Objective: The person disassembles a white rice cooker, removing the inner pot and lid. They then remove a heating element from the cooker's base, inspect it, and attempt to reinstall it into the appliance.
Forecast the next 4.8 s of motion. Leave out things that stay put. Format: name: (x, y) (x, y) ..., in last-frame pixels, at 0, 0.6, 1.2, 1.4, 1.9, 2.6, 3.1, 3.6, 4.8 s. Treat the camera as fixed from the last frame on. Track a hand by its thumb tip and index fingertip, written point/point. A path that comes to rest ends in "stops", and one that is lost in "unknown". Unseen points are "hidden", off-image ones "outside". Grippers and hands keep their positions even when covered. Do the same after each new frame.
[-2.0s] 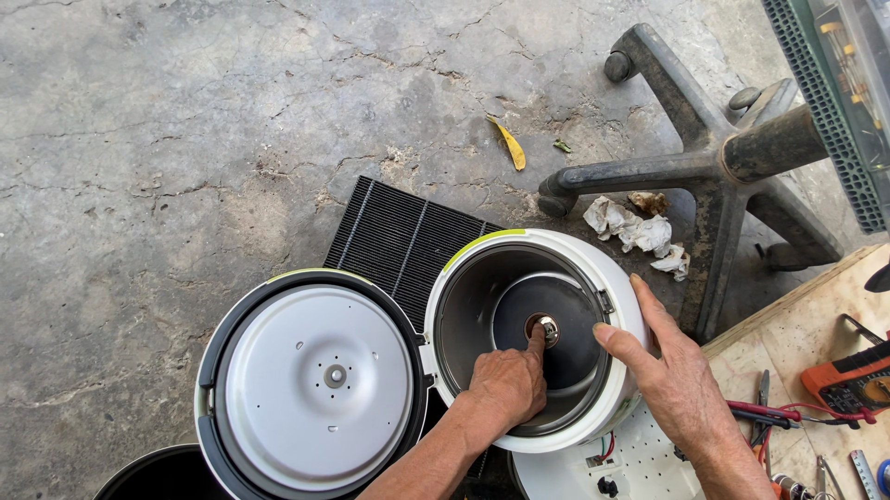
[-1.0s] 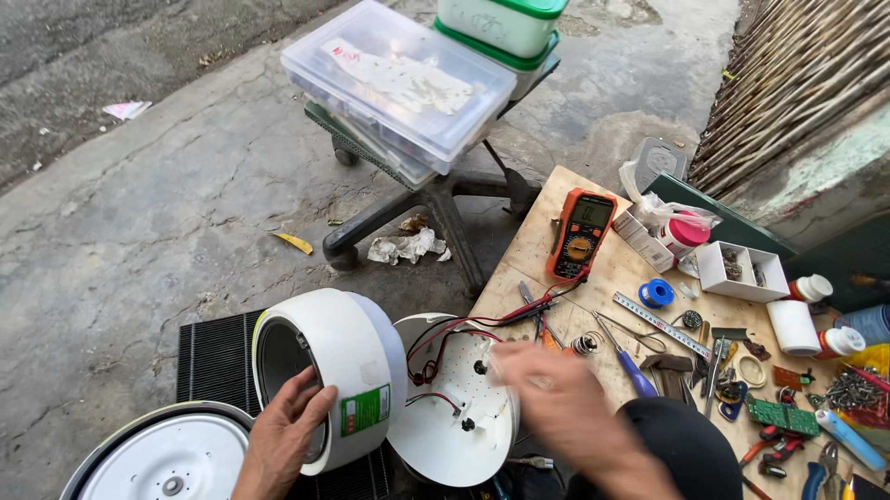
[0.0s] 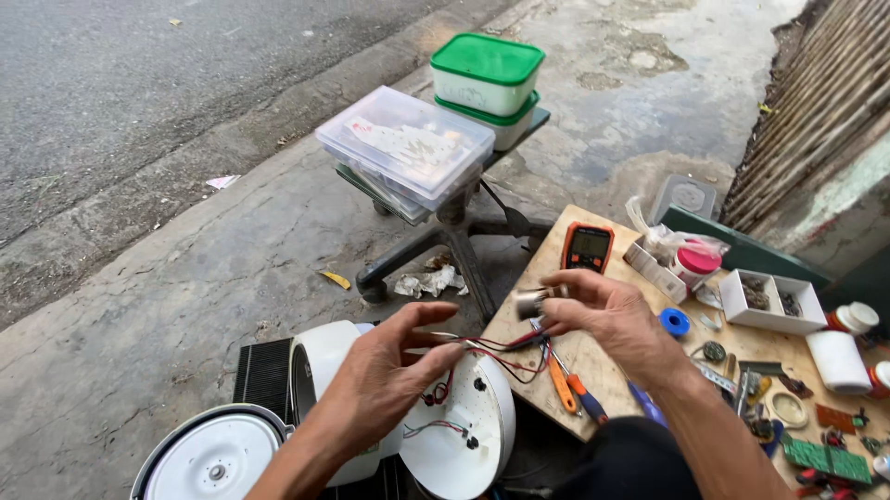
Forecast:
small metal thermostat element with spring: (535, 301) (403, 306) (393, 310) (394, 312) (389, 313) (390, 318) (388, 317) (394, 310) (424, 298)
left hand: (458, 349)/(460, 315) (371, 310)/(379, 292) (366, 307)/(379, 294) (367, 308)/(382, 294) (360, 305)/(387, 292) (358, 307)/(386, 295) (353, 304)/(386, 294) (361, 301)/(377, 306) (417, 310)/(402, 278)
right hand: (544, 308)/(535, 286) (424, 294)/(411, 279) (399, 314)/(392, 289) (400, 319)/(394, 293) (380, 330)/(379, 299) (369, 328)/(372, 299) (366, 328)/(376, 295) (370, 319)/(374, 286) (426, 281)/(416, 282)

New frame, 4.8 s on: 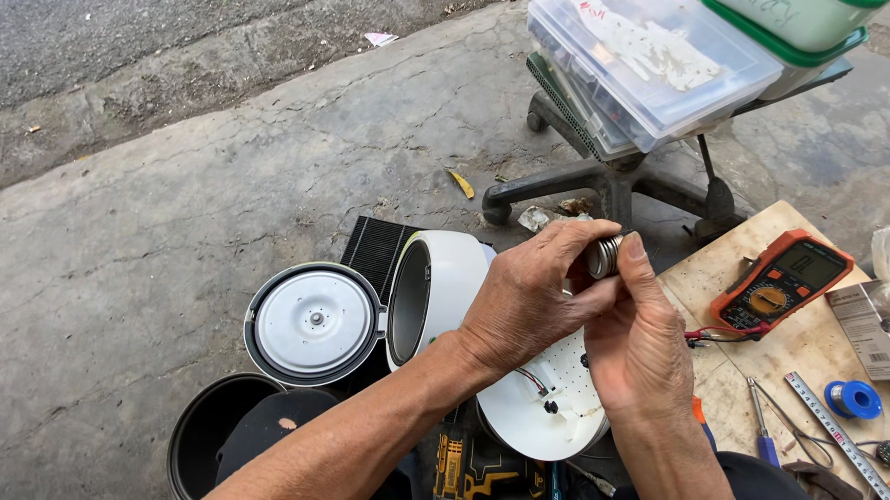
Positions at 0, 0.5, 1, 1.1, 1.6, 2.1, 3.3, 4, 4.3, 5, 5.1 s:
small metal thermostat element with spring: (605, 257) (608, 252) (542, 218) (494, 227) (420, 335) (400, 384) (401, 347) (428, 342) (426, 346) (422, 350) (419, 351)
left hand: (610, 275)/(614, 230) (613, 276)/(616, 230) (552, 253)/(549, 205) (495, 259)/(498, 209) (412, 361)/(440, 299) (401, 409)/(417, 338) (399, 371)/(418, 326) (425, 364)/(438, 325) (428, 364)/(439, 328) (420, 371)/(429, 330) (418, 372)/(427, 332)
right hand: (633, 244)/(609, 236) (630, 242)/(609, 237) (647, 254)/(586, 255) (659, 266)/(604, 256) (473, 350)/(454, 320) (429, 396)/(424, 383) (428, 338)/(415, 344) (453, 336)/(448, 336) (446, 341)/(440, 337) (449, 336)/(445, 342) (448, 338)/(443, 344)

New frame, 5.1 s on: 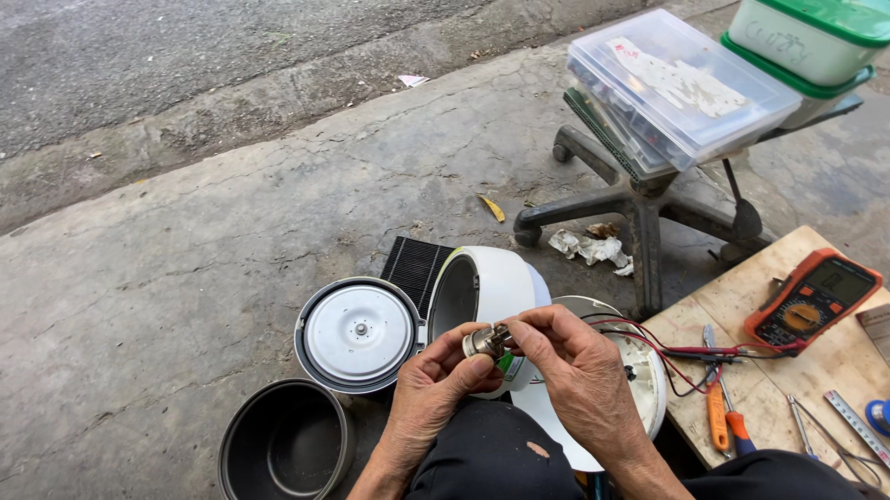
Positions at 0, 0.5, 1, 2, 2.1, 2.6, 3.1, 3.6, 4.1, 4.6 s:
small metal thermostat element with spring: (485, 343) (482, 343) (484, 342) (483, 340) (481, 340) (443, 336) (442, 352) (449, 374) (473, 399) (430, 362)
left hand: (486, 363)/(488, 329) (482, 363)/(485, 329) (484, 361)/(488, 329) (484, 358)/(488, 327) (481, 359)/(486, 327) (434, 342)/(450, 325) (420, 350)/(456, 349) (428, 378)/(460, 370) (449, 393)/(480, 379) (421, 369)/(426, 356)
right hand: (517, 328)/(510, 335) (507, 335)/(495, 334) (510, 330)/(501, 334) (505, 336)/(494, 332) (505, 335)/(491, 334) (548, 392)/(514, 407) (513, 382)/(502, 354) (475, 424)/(489, 360) (468, 426)/(468, 371) (549, 334)/(556, 316)

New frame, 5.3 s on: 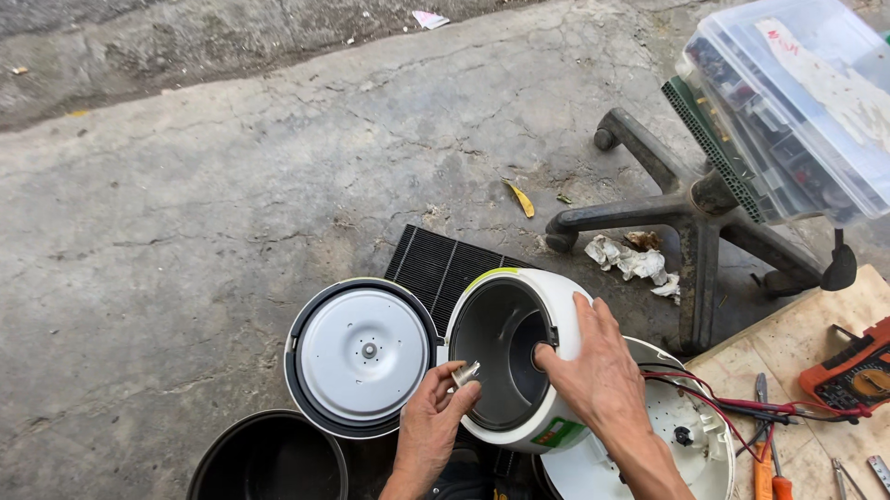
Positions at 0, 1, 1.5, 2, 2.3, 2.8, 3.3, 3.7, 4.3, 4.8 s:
small metal thermostat element with spring: (463, 375) (518, 363) (507, 367) (498, 370) (497, 367) (500, 370) (502, 368) (502, 367) (502, 370) (498, 381)
left hand: (476, 386)/(469, 366) (525, 374)/(525, 358) (512, 380)/(516, 361) (488, 372)/(509, 364) (483, 368)/(507, 367) (492, 371)/(511, 360) (496, 373)/(513, 356) (490, 366)/(512, 357) (491, 368)/(513, 360) (478, 378)/(511, 385)
right hand: (541, 349)/(580, 296) (575, 366)/(608, 313) (571, 368)/(605, 313) (568, 371)/(602, 314) (568, 372)/(603, 316) (568, 373)/(602, 316) (569, 372)/(602, 315) (569, 372)/(601, 315) (569, 373)/(601, 315) (548, 372)/(588, 313)

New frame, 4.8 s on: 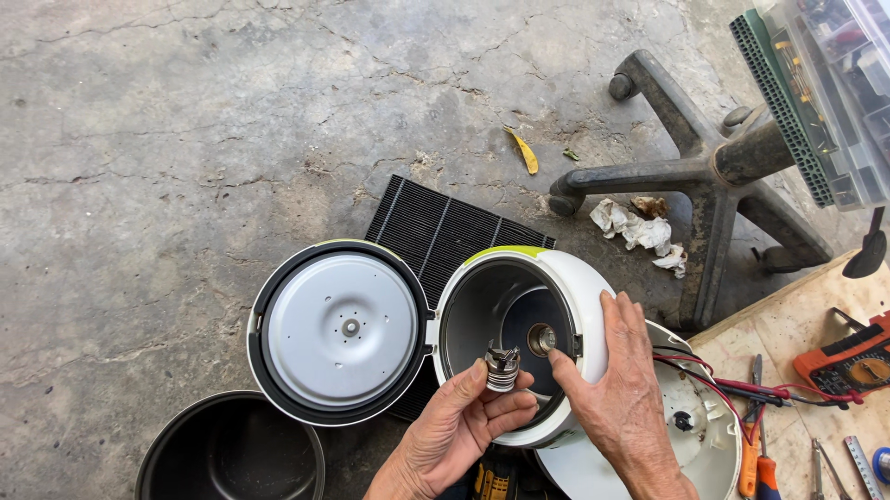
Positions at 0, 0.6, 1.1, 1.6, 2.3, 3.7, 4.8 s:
small metal thermostat element with spring: (502, 368) (482, 368) (498, 374) (482, 364) (498, 349) (627, 445) (635, 440)
left hand: (480, 365)/(515, 371) (468, 364)/(494, 367) (492, 371)/(501, 375) (464, 358)/(482, 332) (453, 336)/(491, 317) (604, 441)/(633, 407) (619, 444)/(656, 430)
right hand: (557, 358)/(607, 294) (503, 396)/(472, 330) (501, 398)/(492, 361) (502, 362)/(505, 366) (516, 380)/(511, 316) (612, 476)/(645, 432) (598, 453)/(637, 410)

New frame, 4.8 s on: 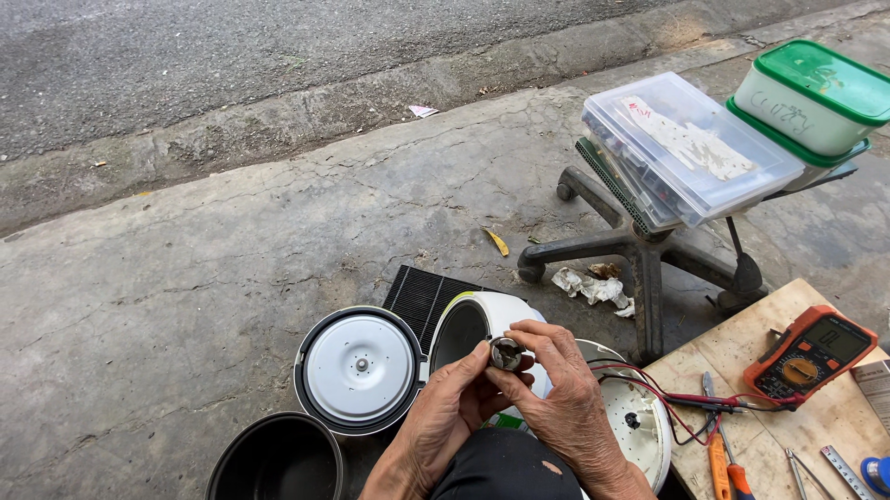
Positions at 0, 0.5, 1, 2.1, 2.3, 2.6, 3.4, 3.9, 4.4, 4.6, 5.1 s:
small metal thermostat element with spring: (506, 354) (498, 367) (484, 389) (467, 387) (451, 365) (476, 365) (508, 377) (510, 382) (511, 386) (499, 384) (507, 384)
left hand: (486, 345)/(519, 350) (487, 363)/(508, 354) (482, 390)/(482, 405) (465, 385)/(486, 396) (452, 365)/(465, 373) (483, 366)/(487, 374) (518, 373)/(513, 390) (517, 383)/(507, 385) (519, 387)/(506, 386) (508, 384)/(499, 384) (514, 385)/(505, 379)
right hand: (492, 371)/(507, 339) (491, 387)/(489, 355) (479, 411)/(476, 378) (469, 401)/(464, 370) (498, 361)/(501, 334) (501, 353)/(524, 316) (535, 369)/(557, 332) stops

